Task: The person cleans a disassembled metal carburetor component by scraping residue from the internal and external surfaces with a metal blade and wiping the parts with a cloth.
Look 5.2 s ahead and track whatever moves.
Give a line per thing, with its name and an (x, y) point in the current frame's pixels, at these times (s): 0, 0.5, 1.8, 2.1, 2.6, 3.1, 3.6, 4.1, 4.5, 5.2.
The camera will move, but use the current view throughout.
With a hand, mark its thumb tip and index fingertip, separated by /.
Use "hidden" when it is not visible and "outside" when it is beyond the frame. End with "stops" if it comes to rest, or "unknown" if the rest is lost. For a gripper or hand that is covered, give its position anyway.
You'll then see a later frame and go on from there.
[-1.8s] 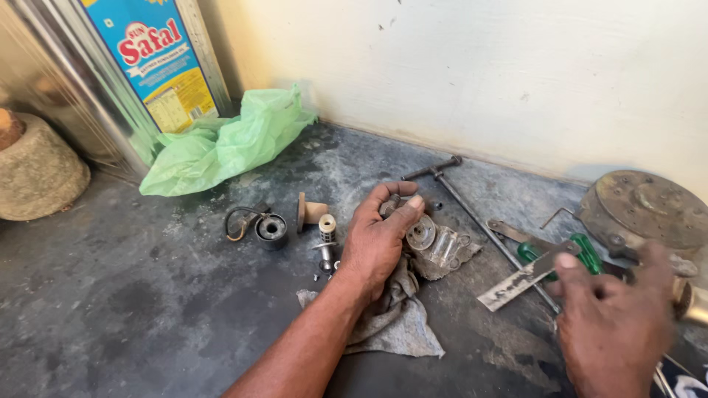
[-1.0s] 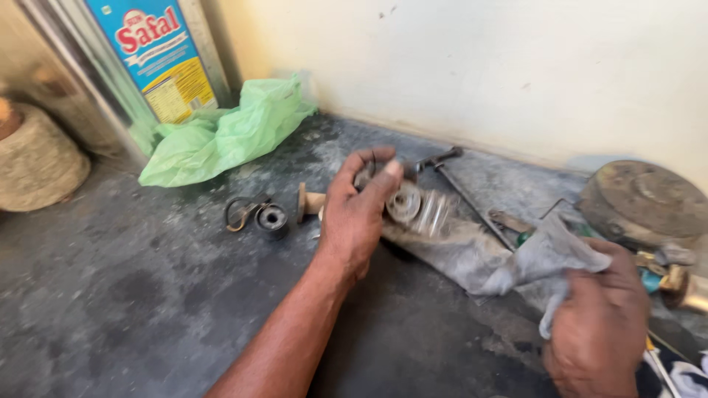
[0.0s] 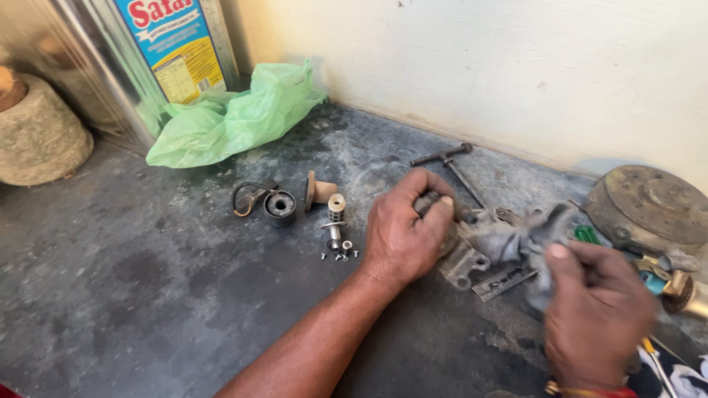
metal carburetor body: (456, 243) (458, 231) (484, 261) (510, 286) (449, 265) (452, 255) (439, 242) (440, 250) (446, 270) (431, 276)
grey cleaning cloth: (525, 238) (475, 271) (512, 258) (530, 244) (498, 254) (463, 272) (507, 279) (463, 311) stops
flat metal scraping blade: (511, 279) (511, 279) hidden hidden hidden hidden hidden hidden (517, 256) (573, 244)
left hand: (440, 205)/(441, 201) (455, 211)/(454, 205) (503, 235)/(486, 221) (516, 255)/(509, 240) (443, 197)/(454, 200) (462, 212)/(481, 225) (429, 193)/(446, 181) (434, 199)/(445, 182) (449, 216)/(460, 201) (456, 206)/(449, 247)
right hand: (555, 250)/(558, 248) (457, 278)/(474, 249) (509, 248)/(513, 244) (540, 245)/(533, 236) (521, 256)/(522, 232) (488, 255)/(492, 245) (544, 247)/(532, 242) (505, 258)/(525, 238) (494, 274)/(534, 243) (531, 255)/(530, 243)

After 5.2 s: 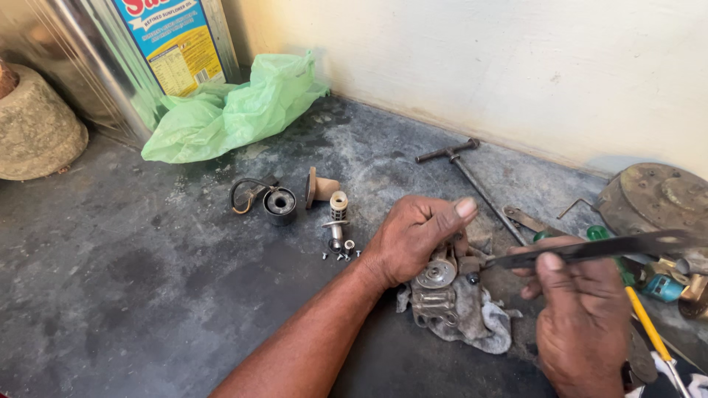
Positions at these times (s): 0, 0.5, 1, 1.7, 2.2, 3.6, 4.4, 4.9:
metal carburetor body: (439, 279) (439, 280) (437, 277) (439, 279) (438, 280) (446, 282) (451, 291) (460, 304)
flat metal scraping blade: (592, 249) (552, 256) (589, 252) (557, 244) (536, 245) (581, 247) (585, 240) (573, 245)
left hand: (469, 206)/(459, 248) (475, 198)/(463, 251) (471, 195)/(455, 249) (479, 206)/(457, 252) (482, 210)/(460, 253) (476, 219)/(461, 247) (492, 231)/(460, 250) (498, 243)/(460, 253)
right hand: (545, 259)/(545, 246) (488, 268)/(486, 254) (531, 263)/(529, 250) (502, 265)/(501, 250) (498, 265)/(493, 256) (518, 265)/(517, 254) (529, 259)/(531, 256) (515, 262)/(537, 245)

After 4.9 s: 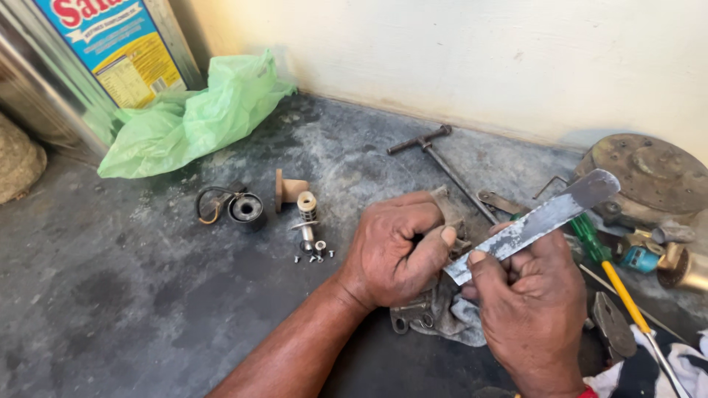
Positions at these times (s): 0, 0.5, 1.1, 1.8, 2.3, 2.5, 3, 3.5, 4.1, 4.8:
metal carburetor body: (420, 298) (417, 296) (415, 299) (419, 303) (414, 303) (412, 303) (412, 299) (417, 274) (417, 267) (407, 254)
flat metal scraping blade: (533, 226) (538, 224) (537, 218) (519, 225) (544, 223) (534, 225) (554, 219) (554, 230) (490, 254) (506, 232)
left hand: (453, 231)/(418, 245) (444, 228)/(419, 240) (444, 231)/(423, 238) (451, 236)/(422, 247) (448, 233)/(421, 244) (446, 229)/(418, 243) (446, 230)/(418, 244) (439, 199)/(422, 242) (429, 189)/(435, 230) (406, 182)/(415, 210)
right hand: (478, 249)/(498, 229) (477, 250)/(497, 230) (479, 246)/(497, 229) (475, 253)/(490, 234) (482, 253)/(492, 232) (474, 256)/(483, 233) (485, 250)/(493, 234) (502, 235)/(501, 230) (500, 252)/(501, 209) (498, 262)/(520, 216)

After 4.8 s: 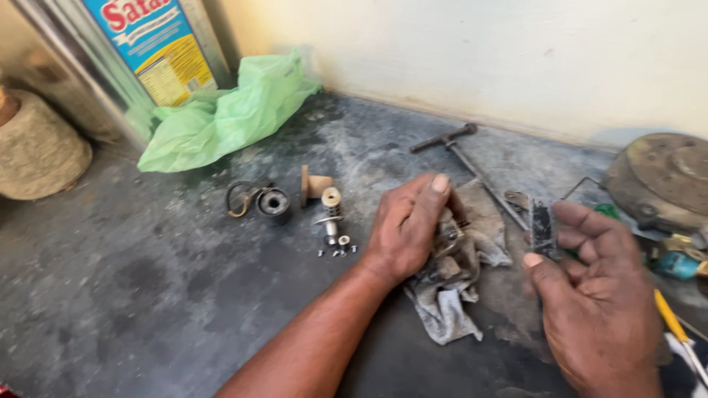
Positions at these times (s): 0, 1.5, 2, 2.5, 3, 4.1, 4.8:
flat metal scraping blade: (542, 232) (471, 273) (470, 275) (470, 277) (470, 279) (467, 280) (456, 276)
left hand: (441, 178)/(448, 207) (453, 185)/(447, 218) (454, 190)/(443, 216) (453, 189)/(440, 216) (457, 185)/(445, 210) stops
right hand: (533, 262)/(558, 217) (481, 300)/(475, 275) (487, 301)/(481, 273) (479, 305)/(475, 278) (485, 310)/(477, 273) (479, 306)/(476, 279) (468, 296)/(462, 269)

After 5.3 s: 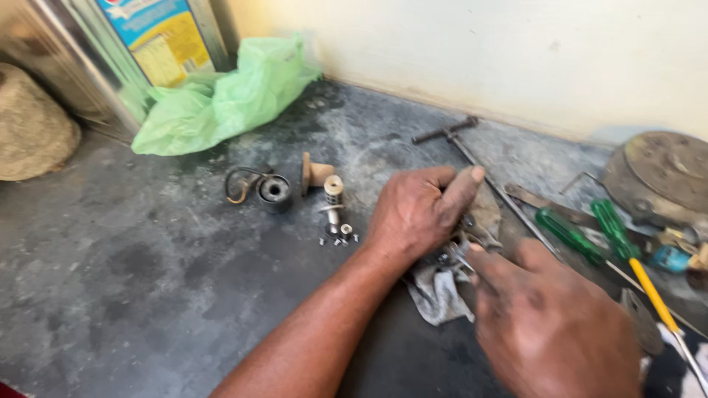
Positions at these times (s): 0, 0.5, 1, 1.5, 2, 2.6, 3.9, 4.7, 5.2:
flat metal scraping blade: (468, 261) (474, 258) (466, 255) (463, 255) (473, 259) (469, 253) (501, 264) (491, 275) (496, 283)
left hand: (483, 170)/(464, 200) (481, 165)/(456, 203) (490, 172)/(451, 213) (486, 172)/(449, 211) (485, 170)/(453, 203) (477, 165)/(446, 203) (464, 168)/(439, 205) (477, 186)/(447, 208) (471, 187)/(447, 214)
right hand: (485, 289)/(479, 257) (488, 281)/(488, 257) (477, 268)/(482, 247) (477, 271)/(479, 242) (477, 275)/(477, 247) (486, 279)/(487, 254) (488, 281)/(491, 256) (482, 281)/(482, 261) (481, 286)/(480, 266)

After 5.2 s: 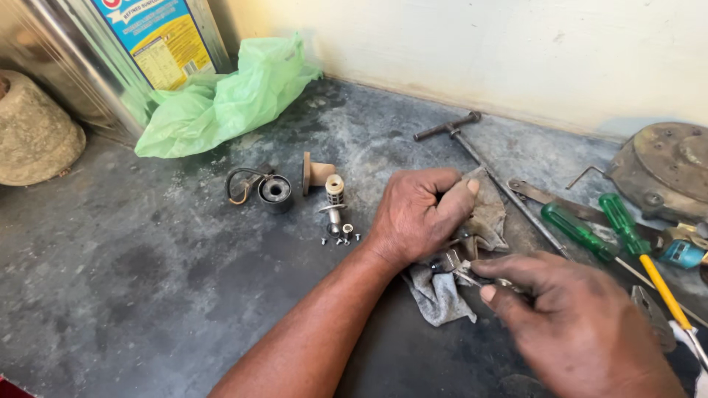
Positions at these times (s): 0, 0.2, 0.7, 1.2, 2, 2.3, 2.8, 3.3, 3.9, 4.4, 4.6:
flat metal scraping blade: (500, 283) (517, 246) (551, 270) (540, 215) (531, 214) (528, 213) (537, 214) (541, 218) (547, 228) (558, 231) (559, 231)
right hand: (485, 286)/(483, 266) (509, 259)/(519, 237) (555, 260)/(524, 227) (524, 242)/(520, 246) (483, 249)/(482, 229) (478, 251)/(481, 230) (482, 249)/(486, 232) (484, 251)/(488, 230) (490, 250)/(495, 240) (490, 249)/(499, 237) (486, 252)/(499, 245)

